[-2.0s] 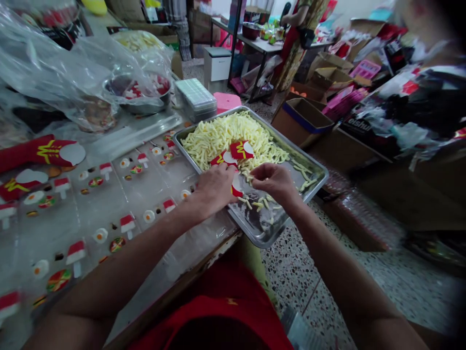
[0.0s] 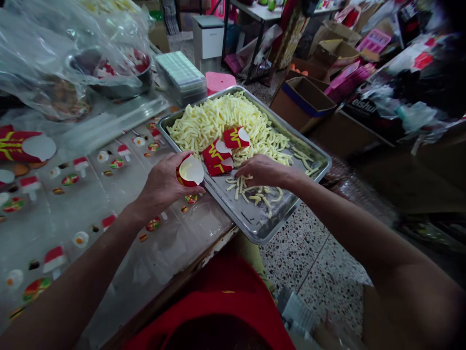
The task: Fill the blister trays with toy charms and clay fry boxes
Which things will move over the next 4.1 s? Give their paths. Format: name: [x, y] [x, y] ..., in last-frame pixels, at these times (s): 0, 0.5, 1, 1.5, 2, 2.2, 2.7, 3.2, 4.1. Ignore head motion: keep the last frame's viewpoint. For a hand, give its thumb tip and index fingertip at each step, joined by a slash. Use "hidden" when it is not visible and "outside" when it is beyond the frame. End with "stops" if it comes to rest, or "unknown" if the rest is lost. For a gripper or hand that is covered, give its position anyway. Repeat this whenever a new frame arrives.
red fry box with yellow logo: [190, 171] [194, 172] [212, 185] [241, 178] [217, 183] [221, 173] [203, 174] [203, 177] [213, 185]
left hand: [206, 187]/[195, 153] [212, 188]/[201, 153] [223, 202]/[216, 166] [242, 179]/[241, 159] [222, 186]/[227, 170] [235, 188]/[226, 158] [219, 189]/[206, 156] [221, 193]/[210, 157] [227, 203]/[218, 165]
right hand: [249, 179]/[236, 181] [256, 178]/[248, 180] [253, 186]/[249, 184] [241, 172]/[239, 173] [223, 187]/[218, 179] [262, 175]/[258, 172] [264, 184]/[260, 178] [255, 185]/[254, 172] [255, 186]/[257, 182]

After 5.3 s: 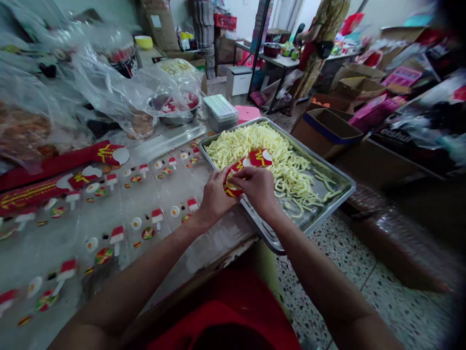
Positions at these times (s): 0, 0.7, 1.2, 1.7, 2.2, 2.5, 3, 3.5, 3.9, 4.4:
red fry box with yellow logo: [232, 185] [232, 182] [238, 182] [233, 186] [241, 183] [239, 179] [246, 182] [245, 179] [241, 181] [239, 187]
left hand: [240, 196]/[233, 169] [232, 166]/[238, 174] [236, 167]/[240, 169] [234, 168]/[239, 180] [244, 176]/[247, 178] [244, 195]/[242, 170] [251, 175]/[251, 175] [243, 162]/[244, 176] [240, 171]/[239, 178] [246, 171]/[245, 183]
right hand: [232, 178]/[232, 178] [238, 184]/[235, 177] [241, 180]/[242, 174] [231, 191]/[232, 186] [248, 173]/[239, 164] [243, 180]/[240, 179] [238, 174]/[237, 172] [247, 187]/[246, 180] [241, 184]/[245, 184] [236, 186]/[247, 183]

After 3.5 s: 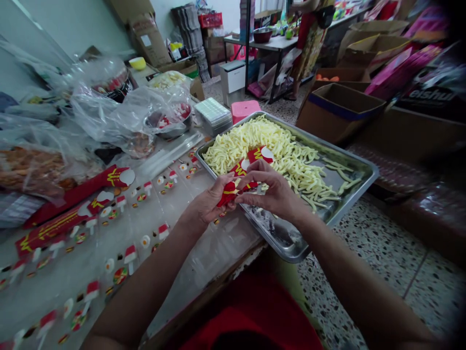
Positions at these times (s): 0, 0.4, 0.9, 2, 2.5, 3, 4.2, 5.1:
red fry box with yellow logo: [229, 193] [226, 196] [230, 201] [198, 177] [202, 183] stops
red fry box with yellow logo: hidden hidden hidden hidden hidden hidden [233, 184] [246, 191]
left hand: [233, 170]/[239, 183] [230, 181]/[233, 187] [238, 178]/[242, 190] [202, 191]/[191, 170] [202, 193]/[195, 171] [201, 191]/[197, 173] [244, 196]/[235, 166] [253, 204]/[246, 171]
right hand: [238, 199]/[238, 189] [231, 195]/[238, 194] [229, 196]/[242, 191] [197, 178]/[189, 168] [200, 183]/[195, 178] [206, 178]/[203, 174] [290, 193]/[287, 192] [276, 191]/[269, 189]

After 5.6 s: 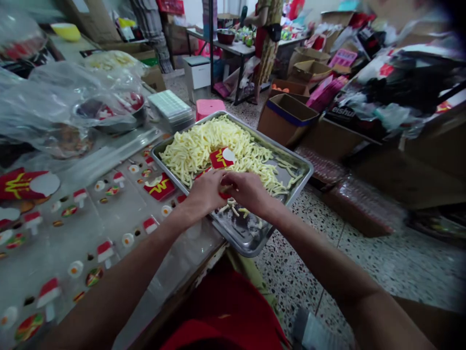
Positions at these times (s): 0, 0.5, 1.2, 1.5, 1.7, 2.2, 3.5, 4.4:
red fry box with yellow logo: [224, 190] [216, 188] [204, 185] [203, 189] [201, 190] [209, 194] [211, 191] [221, 189]
left hand: [224, 199]/[229, 177] [222, 195]/[217, 169] [212, 198]/[203, 166] [212, 202]/[204, 173] [208, 204]/[199, 173] [210, 205]/[207, 177] [218, 198]/[217, 173] [234, 201]/[227, 170]
right hand: [230, 190]/[222, 188] [210, 195]/[206, 197] [247, 185]/[245, 188] [246, 176]/[241, 172] [235, 182]/[227, 180] [233, 187]/[233, 185] [224, 186]/[217, 188] [267, 199]/[266, 197]

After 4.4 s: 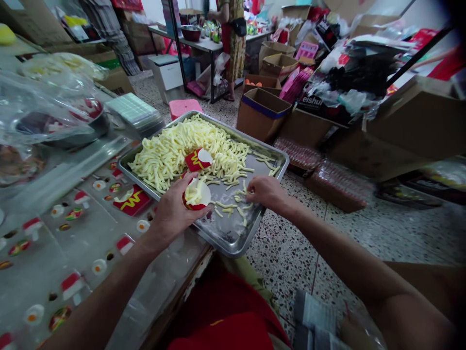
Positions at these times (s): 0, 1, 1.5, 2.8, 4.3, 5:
red fry box with yellow logo: [196, 194] [214, 197] [194, 200] [88, 227] stops
red fry box with yellow logo: [198, 159] [198, 159] [198, 159] [198, 159] [183, 175] [181, 181]
left hand: [212, 205]/[200, 173] [222, 208]/[213, 179] [201, 204]/[186, 177] [93, 257]/[53, 220] [190, 183]/[171, 155] [191, 193]/[166, 164]
right hand: [248, 196]/[247, 193] [242, 188]/[243, 186] [189, 196]/[191, 204] [92, 217]/[88, 222] [235, 179]/[225, 174] [233, 176]/[230, 180]

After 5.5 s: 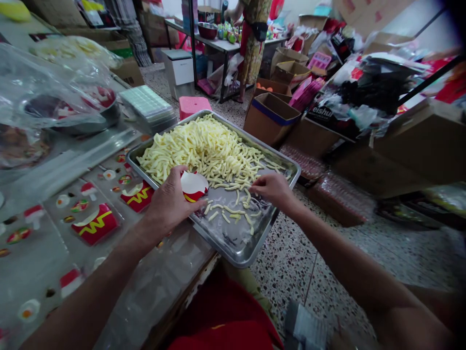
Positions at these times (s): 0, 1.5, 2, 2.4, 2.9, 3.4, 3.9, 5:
red fry box with yellow logo: [194, 187] [212, 199] [203, 199] [209, 192] [207, 197] [205, 188] [213, 184] [226, 190]
left hand: [204, 200]/[187, 170] [216, 213]/[213, 183] [210, 199]/[210, 179] [221, 203]/[213, 173] [214, 207]/[207, 176] [212, 189]/[210, 175] [222, 195]/[213, 171] [233, 197]/[232, 178]
right hand: [249, 189]/[251, 189] [237, 191]/[237, 189] [208, 196]/[202, 198] [237, 189]/[229, 186] [235, 185]/[234, 185] [209, 190]/[204, 194] [254, 176]/[262, 176] unknown

